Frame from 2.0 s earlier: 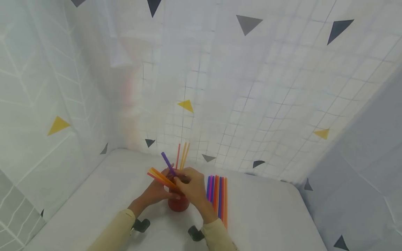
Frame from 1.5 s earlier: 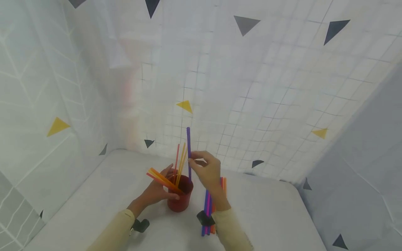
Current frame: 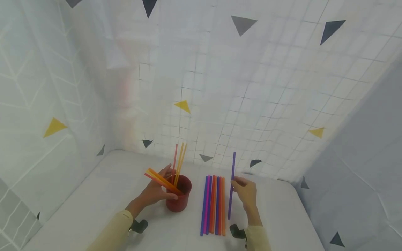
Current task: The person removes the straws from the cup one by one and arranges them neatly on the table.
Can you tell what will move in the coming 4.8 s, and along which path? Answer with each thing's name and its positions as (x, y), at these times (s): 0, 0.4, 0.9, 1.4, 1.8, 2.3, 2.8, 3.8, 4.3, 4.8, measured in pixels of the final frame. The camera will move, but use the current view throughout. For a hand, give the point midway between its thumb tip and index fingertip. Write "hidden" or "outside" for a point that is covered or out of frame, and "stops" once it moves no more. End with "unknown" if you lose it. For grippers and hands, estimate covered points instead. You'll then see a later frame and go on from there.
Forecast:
thick purple straw: (232, 184) (232, 195) (231, 205) stops
right hand: (237, 179) (237, 189) (236, 198) (234, 199) (233, 200) (232, 201) (232, 194) (182, 168) (172, 181) (172, 184)

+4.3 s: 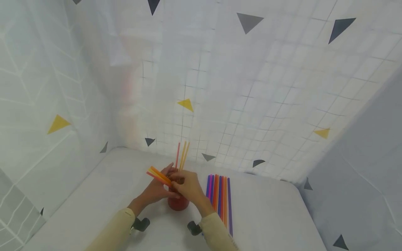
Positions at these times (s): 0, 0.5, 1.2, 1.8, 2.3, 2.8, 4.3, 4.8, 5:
thick orange straw: (167, 179) (167, 179) (169, 174) (184, 161) (205, 147) (221, 154) (236, 201) (235, 206) (235, 206)
right hand: (174, 180) (174, 183) (176, 177) (189, 163) (208, 151) (225, 156) (241, 194) (241, 199) (240, 200)

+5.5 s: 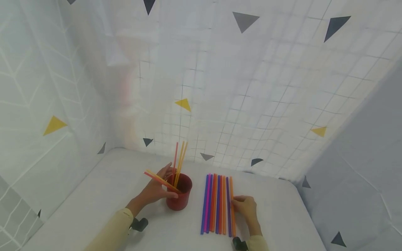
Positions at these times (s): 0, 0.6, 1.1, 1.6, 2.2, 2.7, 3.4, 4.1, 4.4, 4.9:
left hand: (180, 178) (180, 179) (180, 179) (180, 179) (180, 179) (180, 179) (179, 178) (169, 180) stops
right hand: (238, 200) (237, 200) (239, 194) (216, 168) (184, 180) stops

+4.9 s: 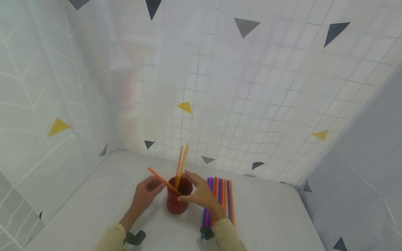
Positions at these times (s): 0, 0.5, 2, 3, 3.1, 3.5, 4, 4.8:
thin pink straw: (164, 182) (162, 175) (141, 165) (145, 198) (145, 198) (146, 200) (146, 201) (150, 202)
left hand: (168, 183) (165, 173) (147, 152) (153, 183) (154, 184) (155, 185) stops

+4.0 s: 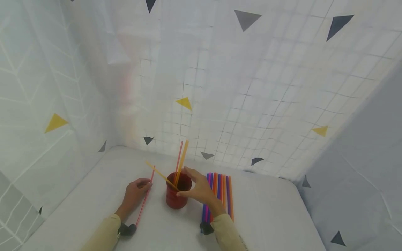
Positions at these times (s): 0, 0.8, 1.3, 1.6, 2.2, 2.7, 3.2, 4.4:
thin yellow straw: (162, 176) (162, 176) (162, 176) (162, 176) (163, 177) (163, 177) (164, 177) (158, 154)
left hand: (155, 182) (155, 183) (155, 172) (162, 173) (168, 177) (169, 178) (169, 177) (163, 149)

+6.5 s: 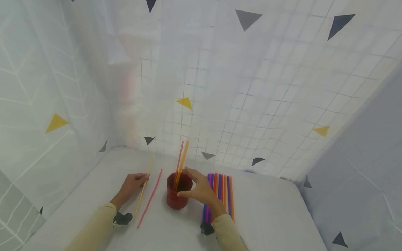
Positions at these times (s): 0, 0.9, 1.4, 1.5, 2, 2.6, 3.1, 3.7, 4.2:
thin yellow straw: (144, 188) (145, 193) (145, 195) (146, 197) (147, 198) (147, 198) (147, 198) (147, 198) hidden
left hand: (152, 177) (154, 181) (155, 182) (155, 182) (155, 182) (157, 176) (170, 167) (179, 165) (183, 166)

